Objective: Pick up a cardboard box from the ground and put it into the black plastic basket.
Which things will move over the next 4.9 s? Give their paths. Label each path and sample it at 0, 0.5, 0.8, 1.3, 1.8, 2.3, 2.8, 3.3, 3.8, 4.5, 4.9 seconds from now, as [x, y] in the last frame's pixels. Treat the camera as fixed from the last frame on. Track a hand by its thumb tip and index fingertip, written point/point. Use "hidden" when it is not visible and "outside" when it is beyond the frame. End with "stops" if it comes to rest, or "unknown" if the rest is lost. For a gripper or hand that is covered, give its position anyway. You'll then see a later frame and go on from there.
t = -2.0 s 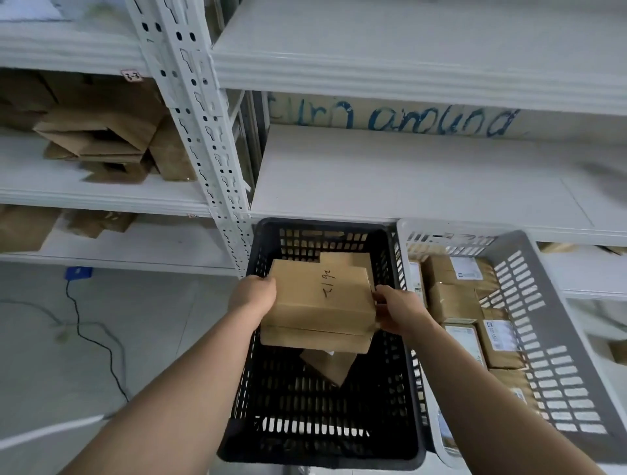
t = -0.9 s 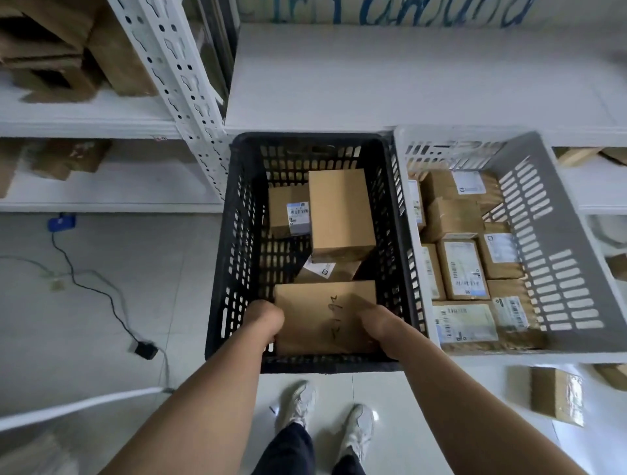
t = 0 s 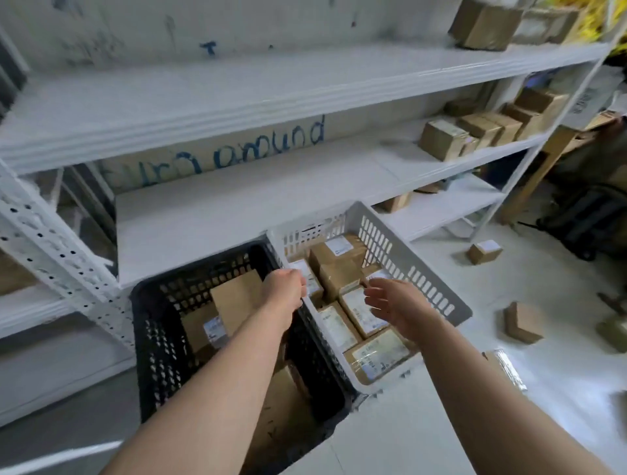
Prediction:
left hand: [298, 276]/[305, 277] [543, 272]/[554, 278] outside outside outside outside outside outside outside outside outside
right hand: [371, 283]/[364, 286] outside outside outside outside outside outside outside outside outside outside

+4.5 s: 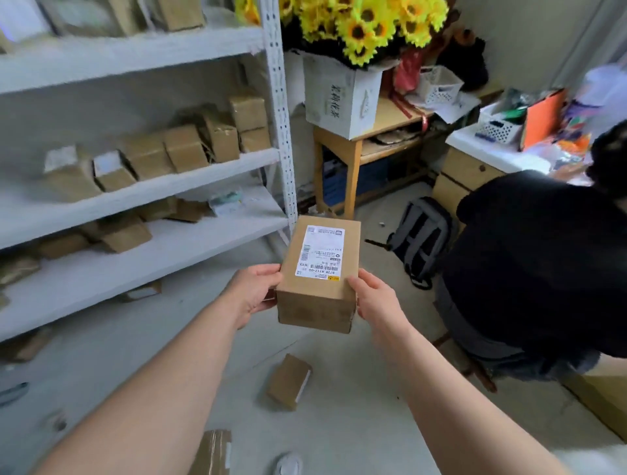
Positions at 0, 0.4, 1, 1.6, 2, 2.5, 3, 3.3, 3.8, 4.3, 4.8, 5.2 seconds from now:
narrow cardboard box with white and yellow label: [319, 272] [111, 309] outside outside outside outside outside outside outside outside stops
left hand: [285, 277]/[287, 267] outside/[7, 348] unknown
right hand: [352, 277]/[342, 267] [132, 302]/[118, 295] outside outside outside outside outside outside outside outside outside outside

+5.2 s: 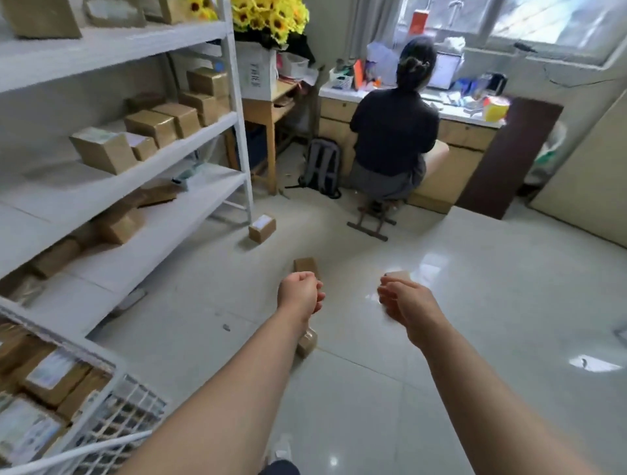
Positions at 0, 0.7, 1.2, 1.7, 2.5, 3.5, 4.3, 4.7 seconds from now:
large cardboard box with plain face and labelled face: [396, 279] [396, 279] [396, 279] [404, 285] [389, 258] [293, 200] outside outside
left hand: [308, 278]/[317, 276] [399, 219]/[406, 217] [409, 242]/[414, 240] [396, 278]/[393, 279] [381, 254]/[385, 250] [290, 202]/[288, 192] outside outside
right hand: [385, 290]/[377, 282] [456, 228]/[450, 224] [447, 247]/[441, 247] [418, 280]/[420, 282] [403, 251]/[400, 251] [317, 161]/[307, 173] outside outside

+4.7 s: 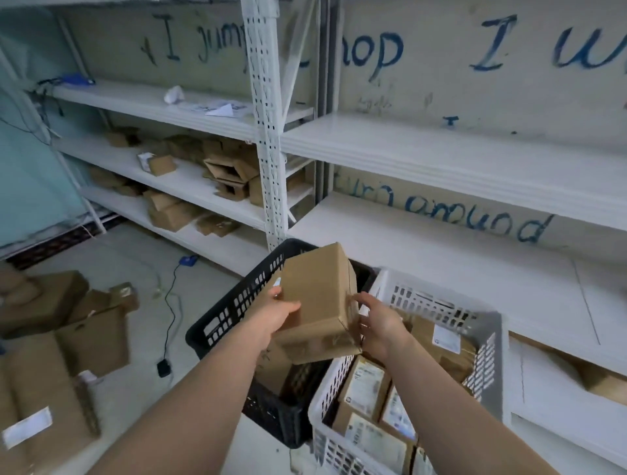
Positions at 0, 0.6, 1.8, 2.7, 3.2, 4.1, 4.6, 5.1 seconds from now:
large cardboard box with plain face and labelled face: [316, 304] [325, 285] [313, 285] hidden hidden hidden hidden hidden
left hand: [299, 303]/[285, 287] [313, 258]/[311, 280] [292, 269]/[297, 275] outside outside outside outside outside
right hand: [356, 297]/[350, 302] [340, 272]/[332, 275] [342, 287]/[335, 290] outside unknown

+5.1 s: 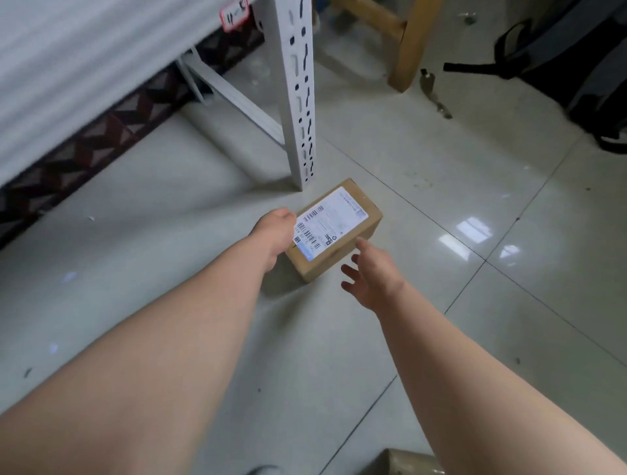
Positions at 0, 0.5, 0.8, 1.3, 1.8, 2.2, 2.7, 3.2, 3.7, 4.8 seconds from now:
small cardboard box with white and blue label, marked 2616: [331, 228] [322, 237] hidden hidden hidden hidden hidden hidden hidden hidden
left hand: [290, 216]/[303, 220] [277, 238]/[279, 236] unknown
right hand: [349, 241]/[346, 242] [371, 239]/[348, 221] unknown

